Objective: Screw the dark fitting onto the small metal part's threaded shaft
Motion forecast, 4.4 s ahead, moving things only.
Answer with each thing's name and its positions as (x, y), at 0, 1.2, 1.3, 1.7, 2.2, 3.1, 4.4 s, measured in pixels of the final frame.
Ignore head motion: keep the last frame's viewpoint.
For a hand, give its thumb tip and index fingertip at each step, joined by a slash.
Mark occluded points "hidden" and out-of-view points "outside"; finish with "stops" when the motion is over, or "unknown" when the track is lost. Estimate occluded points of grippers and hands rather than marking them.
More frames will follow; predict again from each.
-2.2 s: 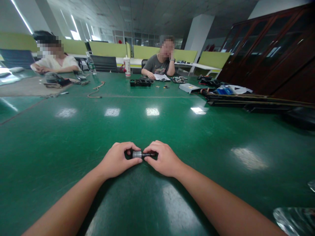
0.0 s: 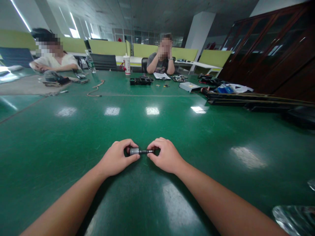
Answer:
small dark fitting: (150, 151) (156, 147) (156, 148) (155, 149) (151, 151) (148, 151) (148, 153)
right hand: (149, 154)/(148, 153) (155, 150)/(151, 148) (154, 150)/(150, 148) (153, 150)/(148, 148) (150, 153)/(144, 152) (146, 155)/(143, 150) (146, 156)/(144, 153)

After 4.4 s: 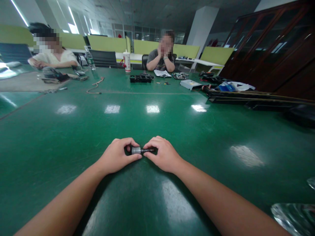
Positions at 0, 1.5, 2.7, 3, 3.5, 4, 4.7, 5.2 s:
right hand: (145, 154)/(144, 151) (151, 150)/(147, 148) (151, 149)/(144, 145) (149, 151)/(142, 145) (148, 150)/(143, 147) (146, 153)/(143, 149) stops

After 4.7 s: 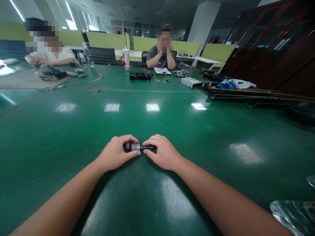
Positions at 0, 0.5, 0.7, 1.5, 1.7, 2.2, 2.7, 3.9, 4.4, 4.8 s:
small dark fitting: (147, 147) (147, 147) (147, 147) (148, 146) (148, 146) (150, 145) (152, 144) (147, 149) stops
right hand: (145, 151)/(142, 148) (145, 151)/(142, 148) (145, 151)/(143, 148) (148, 150)/(145, 148) (148, 149)/(145, 147) (151, 148)/(147, 146) (152, 146)/(150, 144) (145, 152)/(142, 148) stops

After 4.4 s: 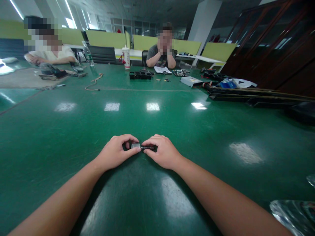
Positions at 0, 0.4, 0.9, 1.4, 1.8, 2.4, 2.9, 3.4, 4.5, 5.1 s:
small dark fitting: (147, 148) (147, 148) (147, 148) (147, 148) (147, 148) (147, 148) (147, 148) (148, 147) (154, 143) (147, 149)
left hand: (140, 148)/(139, 145) (140, 152)/(139, 146) (140, 152)/(139, 146) (140, 151)/(139, 146) (140, 152)/(139, 146) (140, 152)/(139, 146) (140, 152)/(139, 146) (140, 151)/(138, 145) (137, 148)/(136, 144) (140, 156)/(138, 149)
right hand: (144, 151)/(142, 148) (145, 151)/(141, 147) (144, 152)/(141, 148) (145, 152)/(143, 149) (145, 152)/(144, 149) (147, 151)/(147, 149) (145, 152)/(147, 149) (148, 150)/(150, 148) (150, 147)/(151, 144) (146, 152)/(140, 141)

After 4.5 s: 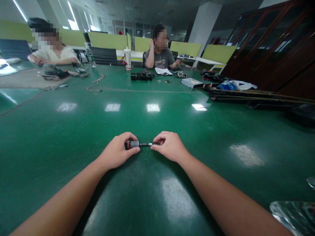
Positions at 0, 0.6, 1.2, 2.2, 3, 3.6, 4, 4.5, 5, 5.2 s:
silver cylindrical part with threaded shaft: (136, 144) (139, 149) (138, 150) (139, 149) (140, 150) (139, 150) (139, 147) stops
small dark fitting: (156, 144) (149, 149) (148, 150) (148, 150) (148, 152) (148, 151) (148, 149) stops
left hand: (139, 148)/(137, 144) (142, 155)/(140, 149) (142, 154)/(139, 150) (143, 155)/(139, 150) (144, 154)/(139, 152) (143, 153)/(139, 152) (142, 151)/(139, 148) stops
right hand: (152, 147)/(153, 144) (148, 152)/(142, 141) (148, 153)/(141, 145) (145, 154)/(144, 151) (146, 154)/(145, 153) (148, 154)/(147, 153) (148, 153)/(148, 151) stops

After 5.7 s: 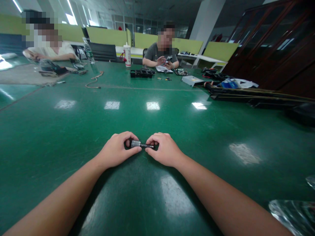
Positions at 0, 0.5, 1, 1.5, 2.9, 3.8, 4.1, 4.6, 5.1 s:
small dark fitting: (148, 146) (148, 146) (148, 146) (148, 146) (148, 146) (158, 140) (155, 143) (147, 147) (147, 149)
right hand: (147, 149)/(147, 148) (147, 149)/(147, 147) (147, 149)/(147, 148) (147, 149)/(147, 148) (147, 150)/(146, 148) (155, 143)/(154, 142) (153, 146)/(151, 145) (144, 150)/(142, 146) (145, 152)/(142, 149)

